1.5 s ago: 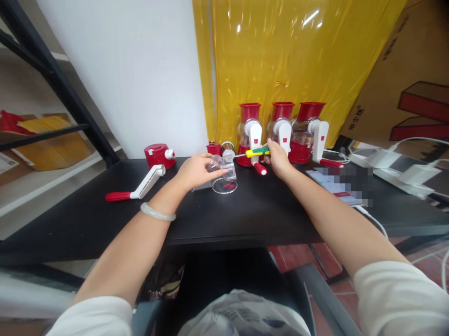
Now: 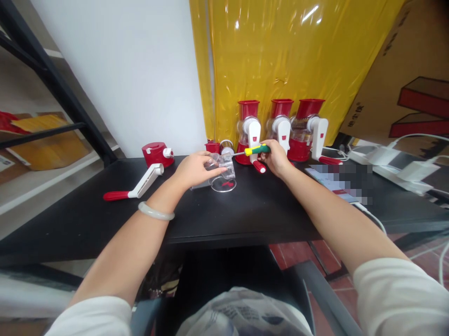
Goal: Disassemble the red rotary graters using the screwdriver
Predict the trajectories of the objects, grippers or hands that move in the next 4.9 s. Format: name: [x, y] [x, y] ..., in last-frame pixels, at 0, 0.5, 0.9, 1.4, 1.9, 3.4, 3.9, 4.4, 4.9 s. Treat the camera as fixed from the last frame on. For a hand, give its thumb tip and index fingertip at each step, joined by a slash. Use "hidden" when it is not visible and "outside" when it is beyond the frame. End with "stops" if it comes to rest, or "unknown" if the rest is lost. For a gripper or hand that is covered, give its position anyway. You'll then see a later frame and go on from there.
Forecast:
green and yellow screwdriver: [253, 150] [253, 151] [255, 151] [263, 149] [255, 161] [253, 158] [246, 163] [248, 173] [250, 183]
clear plastic grater housing: [219, 175] [219, 174] [219, 176] [216, 172] [215, 168] [219, 174] [218, 170] [215, 165] [215, 161]
left hand: [226, 171]/[215, 171] [225, 171]/[214, 171] [225, 171]/[214, 171] [221, 166]/[211, 167] [218, 163]/[207, 165] [224, 170]/[213, 168] [221, 165]/[209, 165] [219, 162]/[207, 162] [221, 165]/[213, 157]
right hand: [264, 141]/[264, 144] [266, 135]/[264, 147] [269, 135]/[267, 146] [278, 135]/[275, 142] [264, 143]/[265, 152] [260, 143]/[259, 150] [242, 158]/[247, 159] [243, 182]/[243, 174] [235, 151]/[240, 148]

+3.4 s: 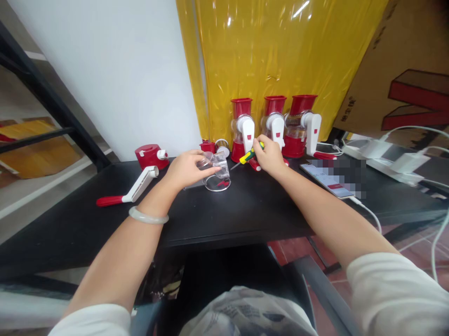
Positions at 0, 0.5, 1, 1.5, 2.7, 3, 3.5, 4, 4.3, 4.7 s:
green and yellow screwdriver: [247, 157] [241, 161] [244, 173] [248, 185] stops
clear plastic grater housing: [213, 174] [212, 170] [209, 165] [208, 160] [199, 149] [200, 149] [205, 150] [210, 146] [166, 133] [174, 142]
small clear plastic housing stand: [222, 154] [222, 153] [222, 152] [219, 151] [230, 160] [228, 161] [232, 160] [234, 157] [231, 163] [224, 171]
left hand: [218, 170]/[207, 168] [215, 164]/[203, 166] [213, 162]/[201, 163] [215, 165]/[206, 157] [196, 137]/[188, 142] [194, 139]/[186, 141] [214, 171]/[204, 134] [210, 161]/[210, 139] [174, 137]/[146, 128] [181, 140]/[157, 131]
right hand: [254, 140]/[254, 148] [236, 157]/[241, 157] [238, 181]/[239, 172] [228, 151]/[233, 147] [215, 174]/[226, 145] [215, 174]/[223, 147] [219, 170]/[227, 145] [219, 165]/[228, 143] [224, 167]/[221, 151] [222, 177]/[212, 163]

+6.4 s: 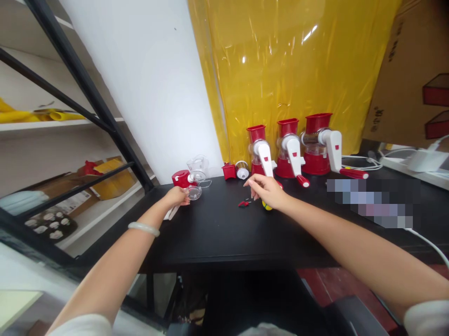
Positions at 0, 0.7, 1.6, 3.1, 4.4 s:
small clear plastic housing stand: [210, 187] [202, 192] stops
right hand: [246, 181]/[246, 187] [245, 184]/[245, 191] [244, 186]/[245, 192] [279, 152]/[270, 148] [249, 133]/[253, 119]

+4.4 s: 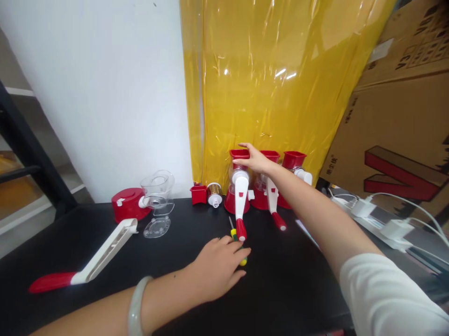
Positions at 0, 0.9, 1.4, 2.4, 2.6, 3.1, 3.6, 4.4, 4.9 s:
red rotary grater with white crank: [239, 188] [167, 210] [156, 224] [162, 224] stops
red food pusher: [240, 156] [150, 161] [149, 177] [197, 174] [198, 194] [198, 202] [196, 215] [198, 204] [195, 203]
left hand: [244, 276]/[250, 253] [173, 207]/[142, 173] [160, 228]/[142, 185] [156, 237]/[138, 195] [156, 237]/[138, 197] [156, 238]/[138, 197] [156, 238]/[139, 196] [152, 240]/[138, 199] [134, 240]/[128, 224]
right hand: [233, 161]/[237, 145] [130, 162]/[154, 147] [127, 190]/[162, 174] [189, 182]/[193, 161] [193, 202]/[194, 187] [191, 211]/[193, 195] [199, 219]/[197, 216] [190, 206]/[195, 201] [179, 218]/[181, 213]

